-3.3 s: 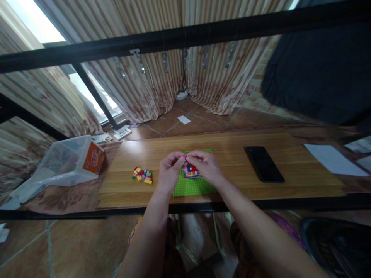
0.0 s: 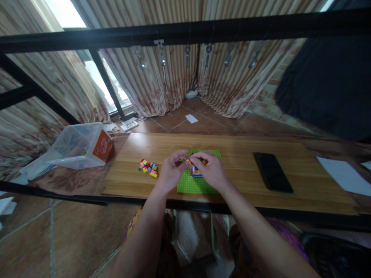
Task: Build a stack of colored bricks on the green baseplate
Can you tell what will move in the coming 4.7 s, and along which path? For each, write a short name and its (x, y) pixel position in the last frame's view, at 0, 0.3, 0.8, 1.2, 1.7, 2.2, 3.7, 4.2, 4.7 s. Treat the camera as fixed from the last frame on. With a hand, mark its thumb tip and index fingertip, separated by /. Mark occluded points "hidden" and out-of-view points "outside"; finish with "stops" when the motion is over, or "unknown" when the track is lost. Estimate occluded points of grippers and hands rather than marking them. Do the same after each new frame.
left hand: (191, 164)/(190, 154) (192, 163)/(189, 153) (187, 164)/(186, 157) (182, 172)/(190, 167) (186, 175)/(194, 166) (187, 176)/(194, 168) (183, 169)/(189, 168) (183, 169)/(187, 169) (190, 169)/(194, 169)
right hand: (191, 158)/(189, 161) (191, 159)/(189, 162) (194, 156)/(192, 159) (190, 163)/(189, 166) (192, 161)/(191, 162) (195, 161)/(193, 155) stops

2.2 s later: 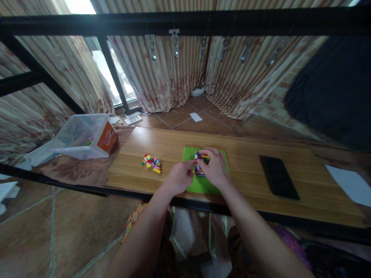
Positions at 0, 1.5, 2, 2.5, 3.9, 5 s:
small yellow brick: hidden (190, 165) (191, 165) (196, 163) stops
left hand: (191, 174)/(198, 167) (187, 167)/(193, 167) (188, 167)/(192, 167) (194, 167)/(199, 167) (194, 164)/(197, 165) (197, 160)/(195, 165)

